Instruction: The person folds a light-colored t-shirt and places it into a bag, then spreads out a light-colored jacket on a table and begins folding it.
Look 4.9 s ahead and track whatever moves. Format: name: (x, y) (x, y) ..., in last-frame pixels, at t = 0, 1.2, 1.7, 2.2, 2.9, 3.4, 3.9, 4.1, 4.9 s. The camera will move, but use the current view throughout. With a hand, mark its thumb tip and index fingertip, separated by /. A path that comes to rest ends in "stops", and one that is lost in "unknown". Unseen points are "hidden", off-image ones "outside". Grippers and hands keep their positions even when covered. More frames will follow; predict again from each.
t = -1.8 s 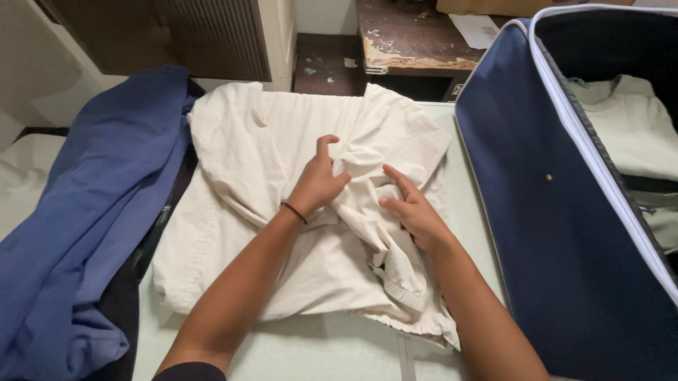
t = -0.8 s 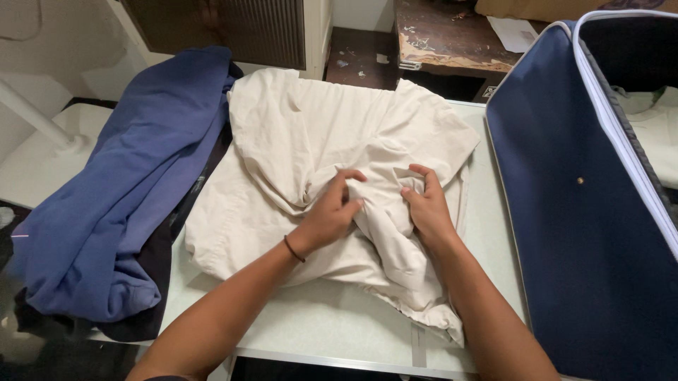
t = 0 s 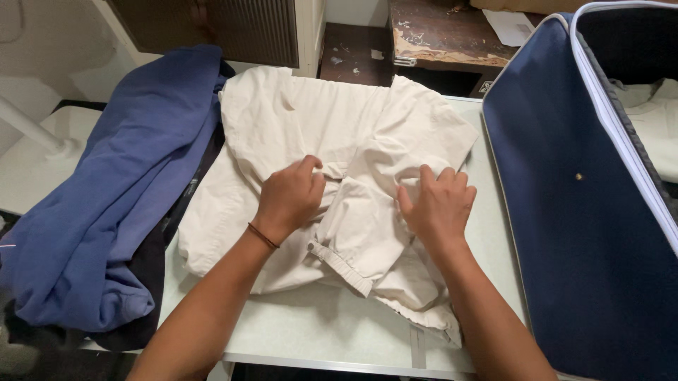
left hand: (322, 178)/(320, 166) (307, 188)/(301, 171) (319, 199)/(312, 179) (350, 194)/(345, 185) (333, 186)/(328, 183) (344, 115)/(342, 116) (314, 158)/(304, 156) (323, 191)/(306, 201) (256, 141)/(249, 135)
right hand: (399, 193)/(416, 177) (354, 254)/(348, 214) (355, 255)/(355, 229) (334, 278)/(331, 240) (357, 275)/(331, 246) (336, 207)/(326, 200) (359, 184)/(353, 179) (354, 177)/(344, 167) (294, 131)/(286, 110)

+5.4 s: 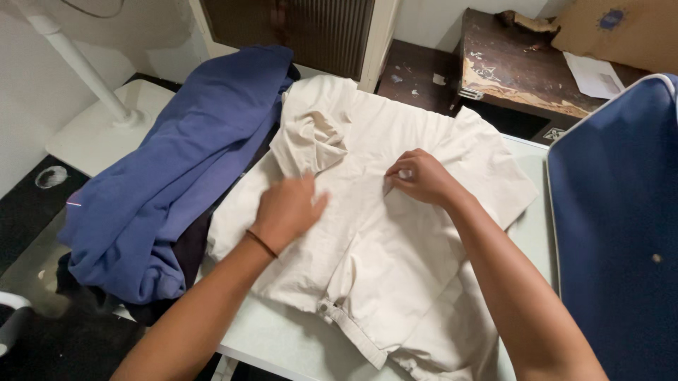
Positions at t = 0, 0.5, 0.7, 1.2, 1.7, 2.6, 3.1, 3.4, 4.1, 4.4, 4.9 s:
left hand: (327, 194)/(308, 189) (346, 235)/(340, 241) (319, 200)/(325, 203) (340, 214)/(325, 183) (419, 197)/(417, 173) (417, 209)/(408, 174) (392, 234)/(386, 189) (366, 257)/(364, 214) (313, 148)/(277, 120) (319, 170)/(329, 150) (341, 194)/(336, 143)
right hand: (392, 180)/(390, 176) (411, 166)/(409, 162) (399, 158)/(405, 149) (396, 174)/(408, 142) (486, 176)/(495, 164) (475, 183)/(501, 163) (408, 178)/(410, 158) (406, 181)/(409, 160) (396, 170)/(400, 150) (348, 158)/(338, 109) (413, 155)/(418, 142)

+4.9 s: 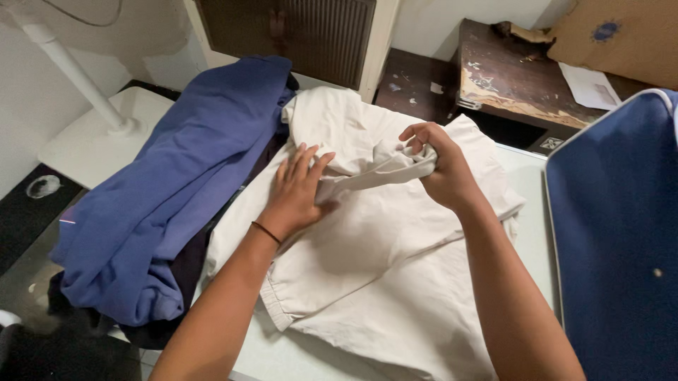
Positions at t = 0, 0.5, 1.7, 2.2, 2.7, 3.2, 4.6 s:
cream jacket: (369, 224) (369, 233) (370, 238) (373, 237) (373, 237) (377, 239) (368, 249)
left hand: (337, 206)/(331, 156) (338, 188)/(351, 182) (378, 211)/(384, 212) (385, 280)/(413, 223) (375, 256)/(391, 210) (380, 237)/(390, 225) (389, 303)/(421, 281)
right hand: (409, 167)/(414, 155) (440, 234)/(418, 194) (426, 265)/(457, 282) (452, 270)/(461, 283) (460, 270)/(463, 295) (436, 266)/(464, 244) (460, 330)/(465, 333)

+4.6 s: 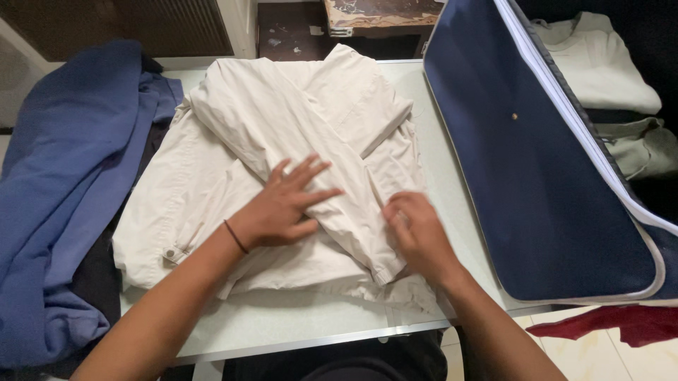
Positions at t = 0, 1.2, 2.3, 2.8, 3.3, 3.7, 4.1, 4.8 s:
cream jacket: (281, 178) (300, 165) (294, 155) (297, 157) (284, 157) (286, 163) stops
left hand: (319, 220)/(341, 190) (195, 209)/(163, 188) (170, 213)/(152, 189) (188, 219)/(155, 200) (198, 275)/(151, 208) (175, 266)/(144, 224) (165, 276)/(133, 241) (185, 302)/(136, 240)
right hand: (380, 215)/(388, 218) (303, 270)/(303, 246) (294, 252)/(284, 244) (289, 244)/(290, 240) (279, 236)/(281, 226) (290, 255)/(279, 248) (282, 258)/(285, 237) (289, 288)/(275, 262)

